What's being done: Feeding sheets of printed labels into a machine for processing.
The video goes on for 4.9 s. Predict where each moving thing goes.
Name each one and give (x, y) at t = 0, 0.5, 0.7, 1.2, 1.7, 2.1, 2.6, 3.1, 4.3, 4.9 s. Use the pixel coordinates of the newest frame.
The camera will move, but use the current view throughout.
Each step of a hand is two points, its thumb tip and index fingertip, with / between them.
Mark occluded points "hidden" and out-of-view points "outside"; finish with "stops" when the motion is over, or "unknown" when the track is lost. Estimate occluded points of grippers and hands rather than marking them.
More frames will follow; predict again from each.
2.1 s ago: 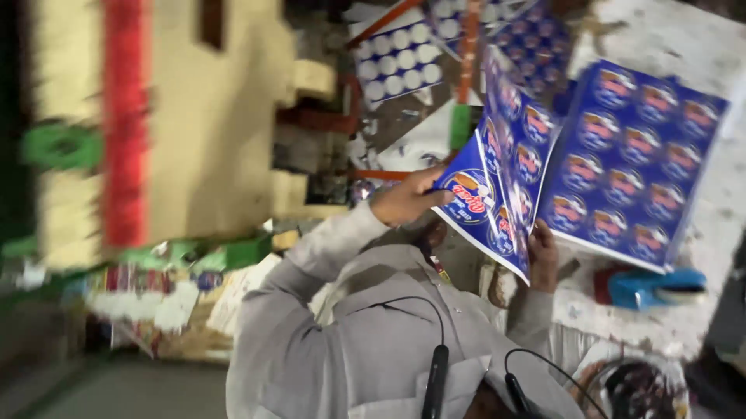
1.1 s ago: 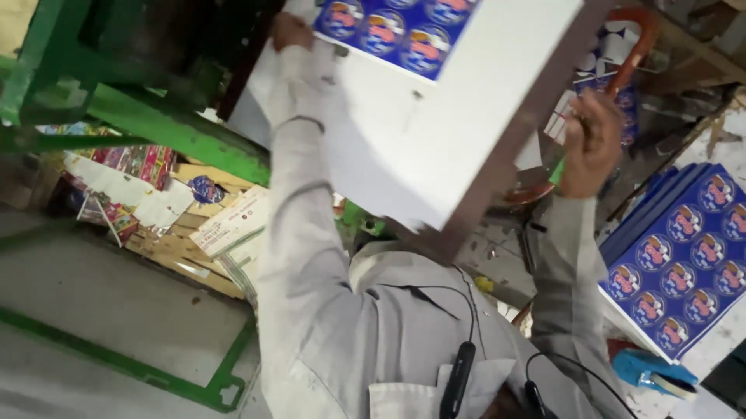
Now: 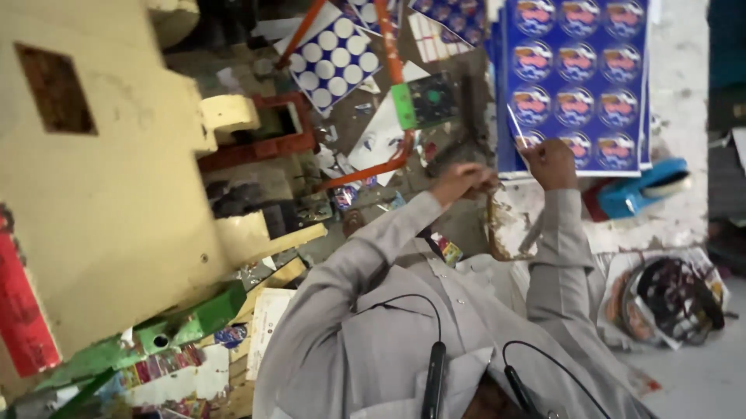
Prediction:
blue printed label sheet: (577, 84) (512, 139) (395, 97) (213, 80) (389, 33) (410, 91) (409, 119) (186, 100) hidden hidden
blue printed label sheet: hidden (577, 104) (577, 104) (577, 104) (577, 104) (577, 104) (577, 104) (577, 104) (581, 106) (562, 78)
left hand: (486, 171)/(491, 171) (458, 213)/(455, 188) (283, 198)/(278, 176) (137, 173)/(123, 179) outside (240, 211)/(263, 175) (344, 207)/(344, 175) (92, 161)/(93, 154) (257, 186)/(261, 173) (507, 160)/(504, 137)
right hand: (522, 154)/(534, 156) (556, 184)/(556, 173) (452, 161)/(461, 133) (272, 49)/(264, 18) (468, 69)/(475, 41) (464, 161)/(472, 141) (467, 162)/(482, 131) (241, 75)/(230, 67) (529, 177)/(545, 168) (548, 163)/(556, 152)

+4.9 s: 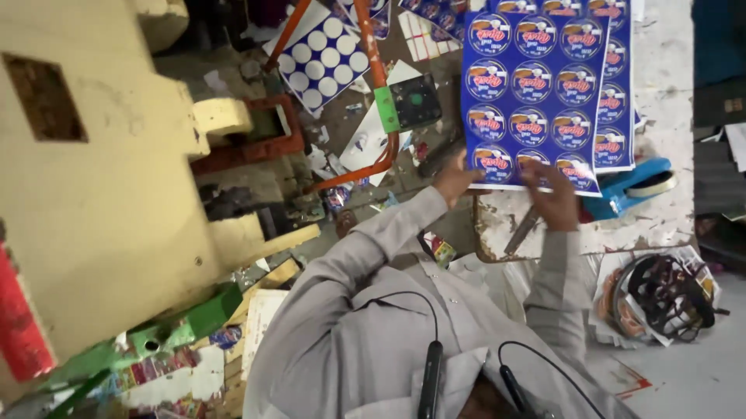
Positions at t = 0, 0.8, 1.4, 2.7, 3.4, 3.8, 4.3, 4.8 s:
blue printed label sheet: (533, 99) (176, 106) (73, 149) hidden hidden hidden hidden hidden
blue printed label sheet: (615, 99) (615, 99) (615, 99) (432, 97) (172, 101) (77, 138) hidden hidden
blue printed label sheet: hidden hidden hidden (570, 119) (570, 119) (570, 119) (590, 111) (564, 111)
left hand: (485, 174)/(482, 151) (162, 156)/(154, 156) (30, 246)/(20, 237) (325, 188)/(338, 181) (154, 153)/(144, 157) (34, 218)/(17, 209) (271, 179)/(278, 170) (508, 178)/(509, 171)
right hand: (524, 178)/(531, 167) (254, 87)/(253, 69) (459, 149)/(478, 132) (450, 189)/(459, 162) (247, 96)/(238, 65) (428, 142)/(441, 128) (525, 189)/(545, 178) (525, 193)/(526, 182)

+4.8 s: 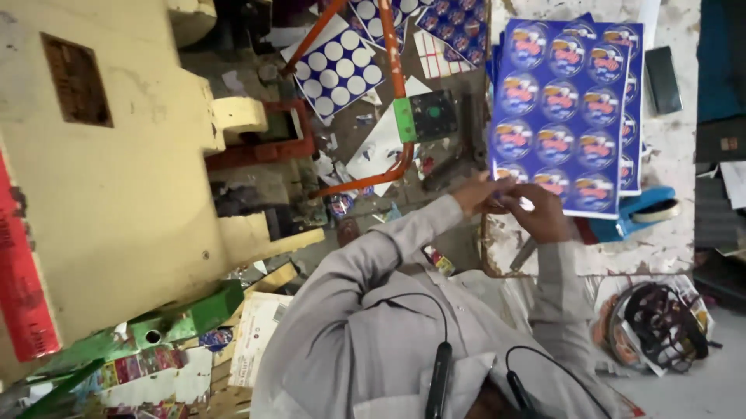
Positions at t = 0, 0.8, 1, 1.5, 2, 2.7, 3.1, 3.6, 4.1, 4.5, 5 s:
blue printed label sheet: (559, 122) (210, 107) (213, 99) (35, 144) hidden hidden hidden hidden hidden hidden hidden
blue printed label sheet: (629, 105) (629, 105) (629, 105) (629, 105) (600, 121) (426, 134) (247, 77) (204, 100) hidden hidden hidden
blue printed label sheet: hidden hidden hidden hidden hidden (606, 121) (606, 121) (606, 121) (609, 107) (578, 101) (456, 150)
left hand: (505, 185)/(507, 179) (169, 156)/(165, 157) (169, 152)/(158, 157) (58, 283)/(61, 270) (400, 177)/(408, 165) (366, 210)/(370, 183) (171, 141)/(172, 140) (150, 160)/(134, 159) (220, 215)/(225, 206) (471, 169)/(475, 163) (403, 186)/(413, 180)
right hand: (521, 200)/(522, 189) (275, 112)/(273, 84) (270, 116)/(265, 86) (525, 180)/(549, 171) (541, 188)/(546, 187) (475, 203)/(467, 181) (304, 101)/(297, 82) (369, 126)/(369, 103) (539, 176)/(550, 165) (513, 179)/(519, 164) (495, 202)/(495, 180)

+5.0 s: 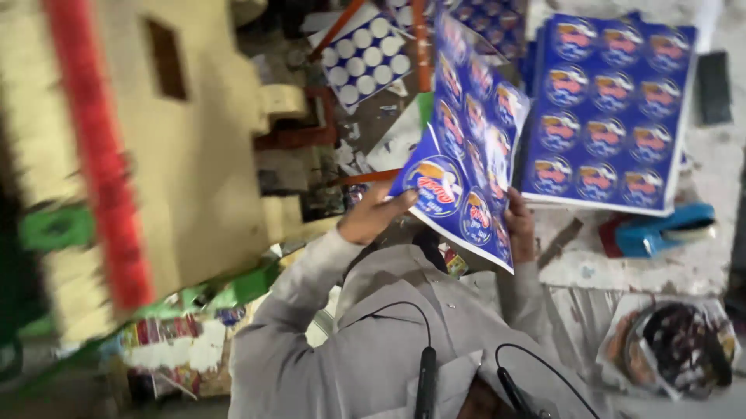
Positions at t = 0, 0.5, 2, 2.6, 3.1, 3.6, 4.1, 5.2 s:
blue printed label sheet: (469, 157) (221, 60) hidden (164, 47) hidden hidden hidden hidden
blue printed label sheet: (608, 114) (608, 114) (593, 132) (392, 64) (254, 52) (102, 64) stops
blue printed label sheet: hidden hidden (643, 120) (643, 120) (643, 120) (643, 120) (613, 126) (331, 88)
left hand: (411, 193)/(422, 187) (179, 110)/(181, 107) (516, 180)/(518, 175) (324, 173)/(327, 169) (205, 121)/(193, 122) (54, 205)/(36, 187) (358, 163)/(366, 157) (209, 159)/(220, 149)
right hand: (505, 210)/(508, 188) (319, 44)/(314, 25) (540, 199)/(551, 186) (484, 141)/(476, 111) (301, 50)/(306, 22) (521, 153)/(551, 140) (546, 193)/(557, 187) (375, 124)/(362, 101)

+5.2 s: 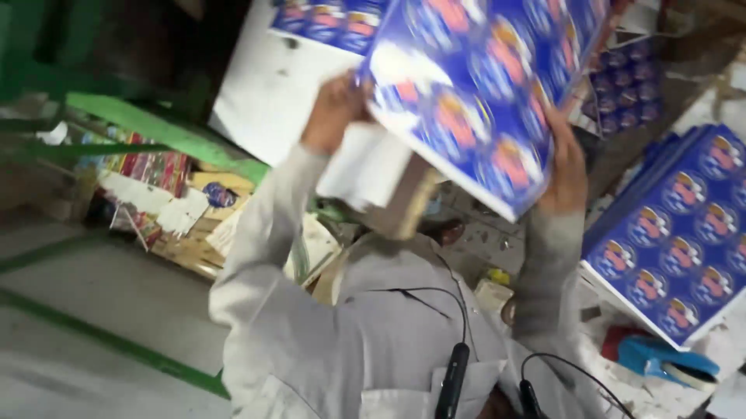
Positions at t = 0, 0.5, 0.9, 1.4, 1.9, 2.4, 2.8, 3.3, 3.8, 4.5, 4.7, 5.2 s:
blue printed label sheet: (478, 76) (387, 17) hidden hidden hidden (325, 23) hidden hidden hidden hidden hidden hidden
blue printed label sheet: (682, 233) (682, 233) (682, 233) (738, 250) (695, 227) (466, 77) (373, 23) hidden hidden hidden (338, 13) hidden
blue printed label sheet: hidden hidden hidden hidden (691, 242) (691, 242) (691, 242) (691, 242) (687, 241) (568, 238) (568, 96) (455, 36)
left hand: (370, 86)/(378, 82) (306, 33)/(293, 29) (198, 118)/(195, 98) (513, 195)/(517, 194) (580, 247)/(583, 241) (357, 85)/(363, 82) (297, 48)/(286, 47) (178, 161)/(191, 154) (521, 203)/(525, 196) (550, 268)/(548, 245) (423, 154)/(434, 141) (311, 54)/(294, 48)
right hand: (550, 136)/(539, 107) (496, 62)/(511, 35) (590, 237)/(623, 236) (623, 279)/(628, 278) (625, 304)/(641, 299) (537, 130)/(536, 99) (460, 70)/(471, 42) (575, 250)/(608, 248) (639, 279)/(642, 288) (587, 278)/(585, 259) (582, 189)/(603, 170) (503, 60)/(518, 38)

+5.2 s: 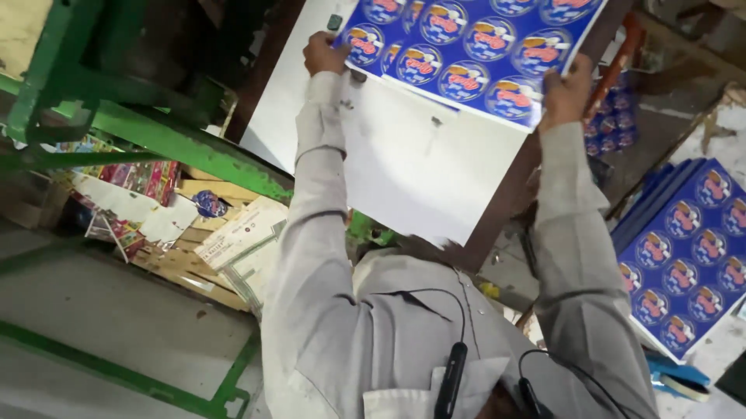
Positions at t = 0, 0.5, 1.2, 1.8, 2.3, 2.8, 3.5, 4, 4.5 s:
blue printed label sheet: (490, 41) (612, 145) (597, 189) (518, 59) (437, 14) outside hidden hidden hidden
blue printed label sheet: (694, 258) (694, 258) (694, 258) (694, 258) (694, 258) (694, 258) (673, 231) (579, 197) (444, 26)
left hand: (349, 43)/(333, 35) (303, 55)/(298, 24) (549, 199)/(548, 168) (430, 95)/(436, 84) (363, 32)/(348, 26) (296, 75)/(289, 55) (594, 227)/(596, 230) (583, 221)/(593, 207) (365, 14)/(361, 16)
right hand: (547, 69)/(564, 50) (623, 234)/(641, 222) (602, 260)/(627, 253) (611, 156)/(601, 129) (552, 68)/(562, 50) (616, 248)/(661, 251) (624, 260)/(637, 257) (602, 258)/(607, 236) (554, 28)/(544, 6)

